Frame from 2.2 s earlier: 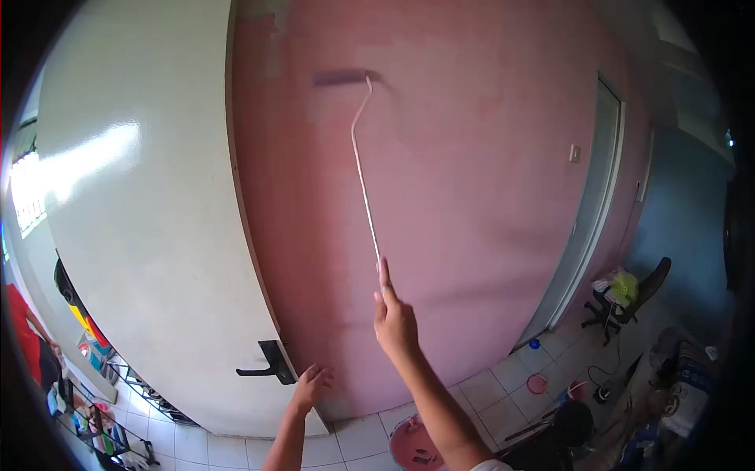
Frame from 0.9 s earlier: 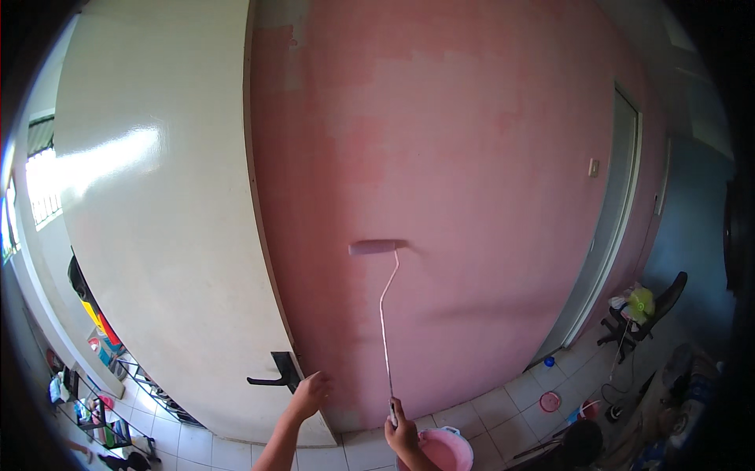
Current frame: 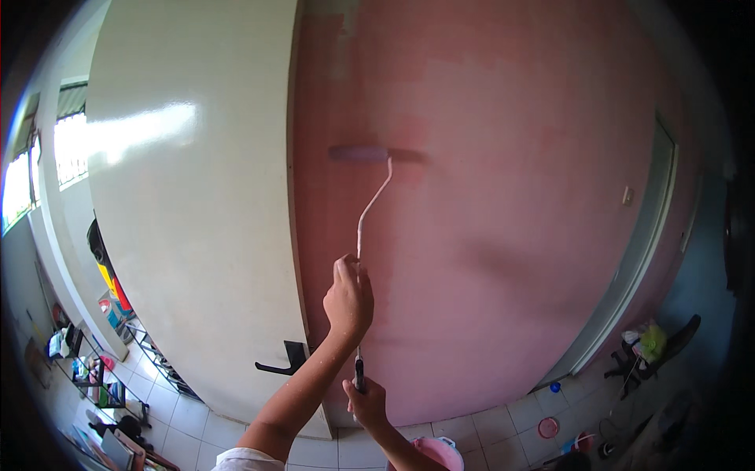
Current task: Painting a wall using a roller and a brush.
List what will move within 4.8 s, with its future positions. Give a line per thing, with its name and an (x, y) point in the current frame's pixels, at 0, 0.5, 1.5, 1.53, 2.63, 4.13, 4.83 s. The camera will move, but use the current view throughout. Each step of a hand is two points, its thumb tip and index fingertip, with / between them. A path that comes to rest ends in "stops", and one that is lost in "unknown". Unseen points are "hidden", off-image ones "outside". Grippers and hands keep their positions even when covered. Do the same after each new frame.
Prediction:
long-handled paint roller: (360, 235) (356, 152) (381, 385) (394, 396) outside outside outside
left hand: (363, 270)/(350, 261) (356, 165)/(351, 173) (389, 390)/(385, 392) (393, 406)/(388, 407) outside outside outside
right hand: (346, 381)/(352, 394) (338, 293)/(343, 305) (380, 464)/(384, 470) outside outside outside outside

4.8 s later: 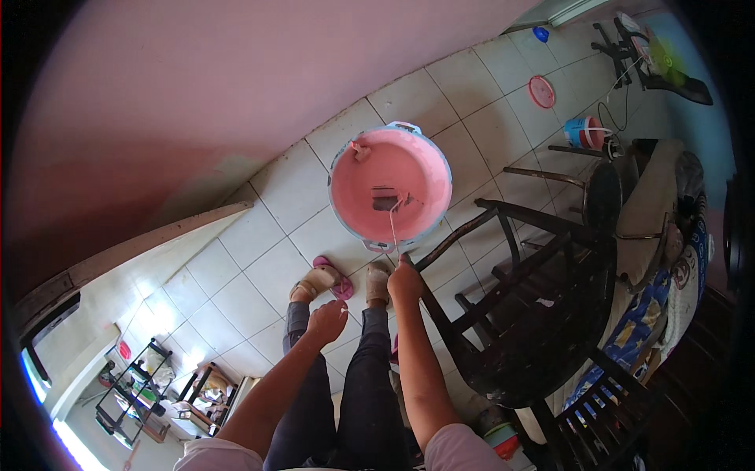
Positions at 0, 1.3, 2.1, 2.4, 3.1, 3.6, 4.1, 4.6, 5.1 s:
long-handled paint roller: (394, 233) (427, 287) (273, 253) (283, 239) (278, 235) (264, 223) (260, 226) (256, 231) (253, 235)
cream door with black handle: (118, 277) (118, 277) (118, 277) (67, 320) (87, 300) stops
left hand: (344, 312)/(341, 308) (302, 320)/(297, 309) (260, 265)/(257, 266) (198, 233)/(176, 243) (253, 214)/(249, 212) (266, 204)/(271, 201) (260, 203)/(265, 202) (258, 197)/(257, 204) (253, 197)/(255, 205)
right hand: (395, 268)/(400, 256) (412, 368)/(407, 374) (316, 337)/(314, 339) (321, 302)/(317, 308) (321, 283)/(322, 288) (291, 277)/(291, 280) (283, 287)/(285, 279) (272, 287)/(276, 277) (270, 293)/(274, 284)

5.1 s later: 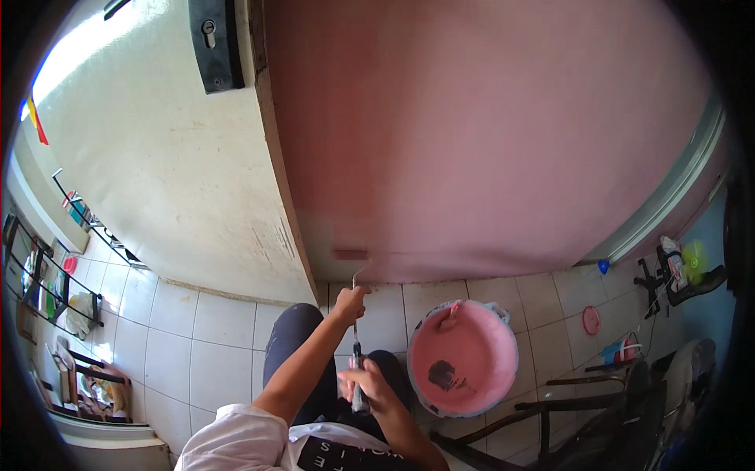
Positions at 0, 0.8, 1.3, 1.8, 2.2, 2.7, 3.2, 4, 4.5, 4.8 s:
long-handled paint roller: (355, 313) (361, 324) (346, 318) (354, 317) (363, 320) (359, 316) (343, 321) (364, 349) (346, 344) (345, 342)
cream door with black handle: (165, 147) (165, 147) (165, 147) (165, 147) (165, 147) (165, 147) (165, 147) (158, 127) (171, 118) (174, 121)
left hand: (368, 287)/(363, 295) (368, 300)/(364, 306) (353, 295)/(351, 301) (363, 289)/(353, 299) (369, 299)/(367, 306) (366, 299)/(364, 304) (360, 301)/(353, 307) (300, 273)/(295, 260) (301, 261)/(307, 258) (293, 262)/(311, 263)
right hand: (342, 376)/(351, 371) (352, 379)/(360, 376) (336, 359)/(345, 364) (342, 364)/(350, 363) (354, 372)/(360, 368) (348, 353)/(358, 356) (332, 361)/(342, 363) (346, 416)/(353, 407) (336, 414)/(342, 406) (333, 420)/(340, 412)

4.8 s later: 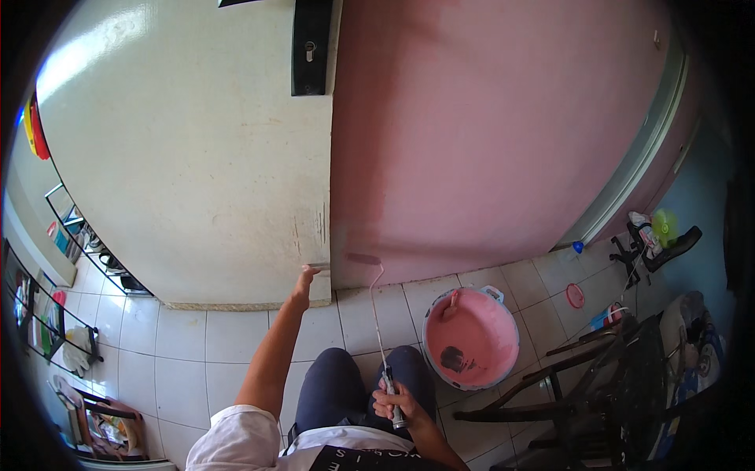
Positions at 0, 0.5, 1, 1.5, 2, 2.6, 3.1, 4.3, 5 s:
long-handled paint roller: (376, 324) (361, 298) (360, 295) (364, 304) (366, 296) (370, 293) (368, 291) (364, 316) (366, 317)
left hand: (305, 270)/(320, 270) (354, 271)/(364, 273) (360, 262)/(357, 273) (359, 270)/(357, 281) (367, 260)/(364, 272) (367, 258)/(364, 269) (367, 263)/(364, 275) (364, 288)/(361, 299) (367, 300)/(362, 309)
right hand: (379, 399)/(383, 390) (366, 387)/(373, 380) (366, 351)/(365, 368) (370, 350)/(376, 368) (372, 351)/(376, 367) (374, 347)/(377, 363) (373, 351)/(376, 367) (360, 354)/(374, 354) (363, 348)/(370, 340)

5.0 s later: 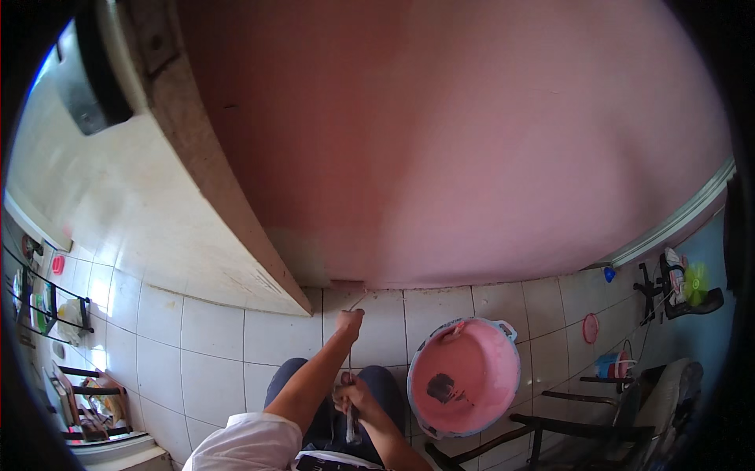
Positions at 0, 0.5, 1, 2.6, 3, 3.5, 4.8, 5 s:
long-handled paint roller: (350, 341) (342, 339) (356, 341) (375, 268) (359, 331) (332, 351) (384, 321) (341, 316)
left hand: (360, 311)/(354, 317) (361, 310)/(356, 317) (376, 309)/(368, 316) (381, 257)/(381, 266) (359, 306)/(359, 313) (331, 297)/(332, 301) (359, 274)/(365, 280) (305, 266)/(310, 278)
right hand: (332, 394)/(343, 385) (336, 392)/(346, 385) (340, 431)/(354, 420) (348, 394)/(358, 416) (341, 417)/(351, 436) (349, 428)/(356, 448) (411, 414)/(417, 420) (393, 389)/(405, 396)

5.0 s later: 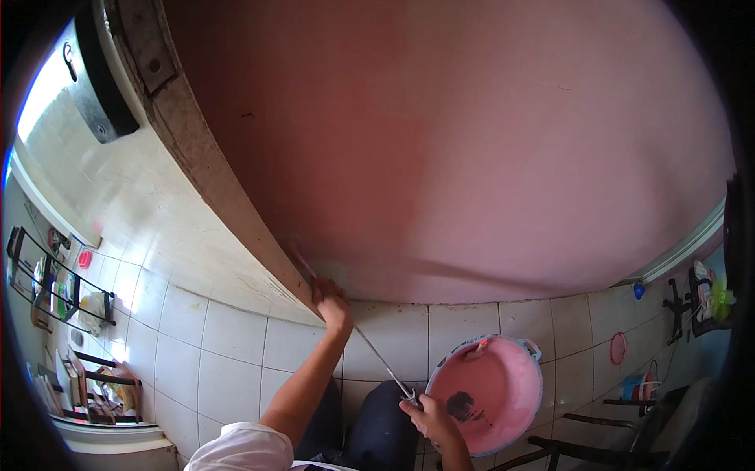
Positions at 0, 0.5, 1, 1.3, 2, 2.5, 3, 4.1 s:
long-handled paint roller: (355, 327) (366, 328) (354, 329) (395, 335) (410, 335) (392, 336) (402, 336) (405, 339)
left hand: (323, 277)/(328, 289) (333, 280)/(338, 286) (335, 286)/(336, 289) (371, 291)/(374, 297) (384, 294)/(393, 300) (387, 315)/(378, 309) (398, 327)/(396, 317) (392, 334)/(395, 329)
right hand: (403, 404)/(415, 411) (412, 407)/(425, 417) (403, 405)/(417, 415) (439, 412)/(445, 421) (454, 413)/(460, 423) (437, 397)/(440, 410) (446, 403)/(447, 415) (449, 393)/(454, 402)

